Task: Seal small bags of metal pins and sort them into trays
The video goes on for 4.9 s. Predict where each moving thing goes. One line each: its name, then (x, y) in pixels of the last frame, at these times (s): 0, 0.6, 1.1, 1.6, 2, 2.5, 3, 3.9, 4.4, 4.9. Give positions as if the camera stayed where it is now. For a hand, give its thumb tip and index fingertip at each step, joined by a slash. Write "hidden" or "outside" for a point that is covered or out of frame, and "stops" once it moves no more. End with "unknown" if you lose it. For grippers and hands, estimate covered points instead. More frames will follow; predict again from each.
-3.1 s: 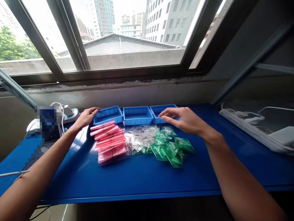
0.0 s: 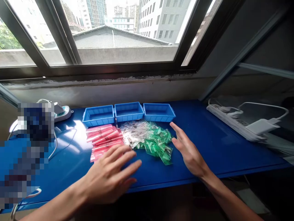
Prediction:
small green bag of metal pins: hidden hidden (159, 130) (145, 120) (124, 120) (125, 115) (126, 121) (125, 119) (125, 125) (124, 121)
left hand: (133, 178)/(143, 165) (144, 190)/(142, 193) (140, 173)/(144, 178) (132, 126)/(132, 124) (124, 121)/(122, 128) (127, 117)/(122, 126) (127, 122)/(121, 131) (122, 125)/(125, 120) (126, 126)/(121, 134) (120, 125)/(123, 121)
right hand: (172, 137)/(171, 122) (162, 148)/(164, 130) (167, 133)/(160, 129) (151, 114)/(149, 117) (130, 123)/(131, 125) (131, 118)/(136, 123) (132, 125)/(136, 128) (138, 124)/(133, 120) (133, 125)/(137, 133) (135, 125)/(130, 120)

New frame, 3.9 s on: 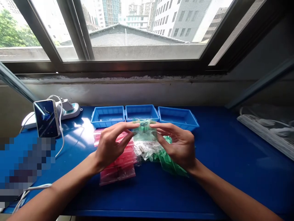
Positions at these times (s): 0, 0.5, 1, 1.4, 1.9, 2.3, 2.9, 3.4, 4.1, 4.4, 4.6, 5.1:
small green bag of metal pins: (144, 129) (143, 136) (142, 131) (143, 132) (144, 134) (175, 111) (167, 120) stops
small green bag of metal pins: hidden hidden hidden hidden hidden hidden (171, 135) (170, 135) (144, 133) stops
left hand: (135, 132)/(140, 126) (140, 133)/(133, 142) (133, 131)/(137, 127) (133, 131)/(136, 129) (138, 132)/(131, 144) (139, 135)/(136, 146) (139, 138)/(137, 149) (140, 141)/(135, 152) (145, 135)/(137, 144) (140, 132)/(135, 142) (139, 133)/(136, 140) (139, 132)/(137, 138)
right hand: (155, 133)/(149, 126) (148, 133)/(152, 142) (151, 133)/(146, 126) (153, 135)/(148, 129) (148, 134)/(153, 145) (179, 108)/(181, 117) (172, 138)/(169, 134) (171, 134)/(171, 136) (150, 129)/(148, 131) (147, 135)/(146, 135) stops

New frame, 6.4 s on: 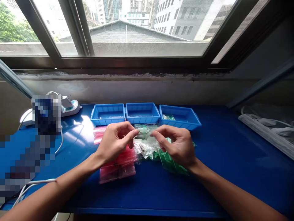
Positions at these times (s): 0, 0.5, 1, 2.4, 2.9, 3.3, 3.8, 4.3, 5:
small green bag of metal pins: (145, 132) (143, 131) (146, 127) (170, 116) stops
small green bag of metal pins: hidden hidden hidden (167, 132) (165, 130) (157, 124) (147, 130) (145, 132) (144, 128)
left hand: (143, 131)/(137, 140) (143, 130)/(137, 138) (139, 131)/(140, 125) (139, 132)/(138, 142) (139, 132)/(138, 143) (140, 130)/(140, 134) (142, 131)/(139, 133) (140, 130)/(138, 137) (136, 130)/(139, 127)
right hand: (152, 133)/(152, 140) (150, 131)/(149, 135) (155, 132)/(151, 122) (166, 128)/(172, 135) (169, 129)/(173, 135) (165, 126)/(167, 132) (155, 134)/(156, 137) (151, 132)/(150, 136) (154, 133)/(148, 124)

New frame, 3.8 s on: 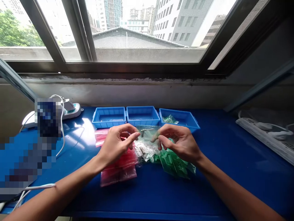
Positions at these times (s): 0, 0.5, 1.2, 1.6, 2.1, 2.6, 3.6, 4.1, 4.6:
small green bag of metal pins: (148, 133) (146, 135) (145, 131) (146, 134) (146, 135) (145, 131) (179, 108) (173, 121) (173, 121)
left hand: (143, 133)/(140, 136) (141, 133)/(138, 139) (137, 133)/(140, 130) (140, 134)/(138, 139) (142, 134)/(136, 143) (135, 132)/(141, 125) (138, 133)/(138, 143) (139, 134)/(139, 144) (139, 135)/(138, 145)
right hand: (156, 137)/(157, 140) (152, 135)/(150, 138) (154, 135)/(148, 127) (153, 134)/(150, 138) (153, 135)/(152, 143) (155, 134)/(149, 124) (184, 109)/(184, 115) (168, 141)/(169, 140) (171, 145)/(169, 140)

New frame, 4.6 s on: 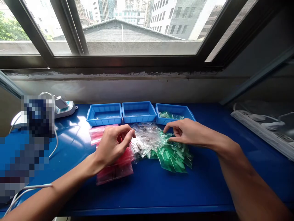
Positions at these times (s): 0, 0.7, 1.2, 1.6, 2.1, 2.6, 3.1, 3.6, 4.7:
small green bag of metal pins: (166, 136) (148, 123) (141, 128) (141, 130) (141, 129) (142, 131) (141, 131) (140, 129) (165, 114)
left hand: (135, 131)/(134, 142) (139, 132)/(139, 135) (136, 131)/(134, 139) (137, 132)/(134, 135) (133, 131)/(134, 124) (137, 132)/(134, 137) (138, 132)/(134, 138) (133, 129)/(135, 124) (136, 131)/(136, 139)
right hand: (167, 140)/(165, 136) (153, 121)/(155, 130) (144, 132)/(145, 135) (144, 135)/(141, 134) (150, 133)/(145, 121) (147, 131)/(147, 139) (147, 132)/(148, 141) (150, 131)/(144, 122) (177, 108)/(183, 119)

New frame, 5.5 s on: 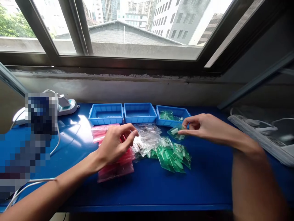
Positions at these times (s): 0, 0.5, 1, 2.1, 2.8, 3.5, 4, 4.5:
small green bag of metal pins: (177, 131) (138, 123) (139, 126) (140, 125) (141, 129) (141, 125) (167, 107) (166, 114)
left hand: (138, 132)/(138, 140) (135, 126)/(133, 130) (135, 127)/(133, 133) (132, 128)/(136, 124) (141, 128)/(133, 136) (133, 127)/(135, 122) (135, 127)/(134, 136) (136, 128)/(135, 138)
right hand: (174, 133)/(188, 135) (138, 126)/(145, 130) (140, 132)/(146, 135) (148, 130)/(141, 120) (144, 128)/(148, 141) (148, 129)/(140, 120) (169, 107)/(171, 119) unknown

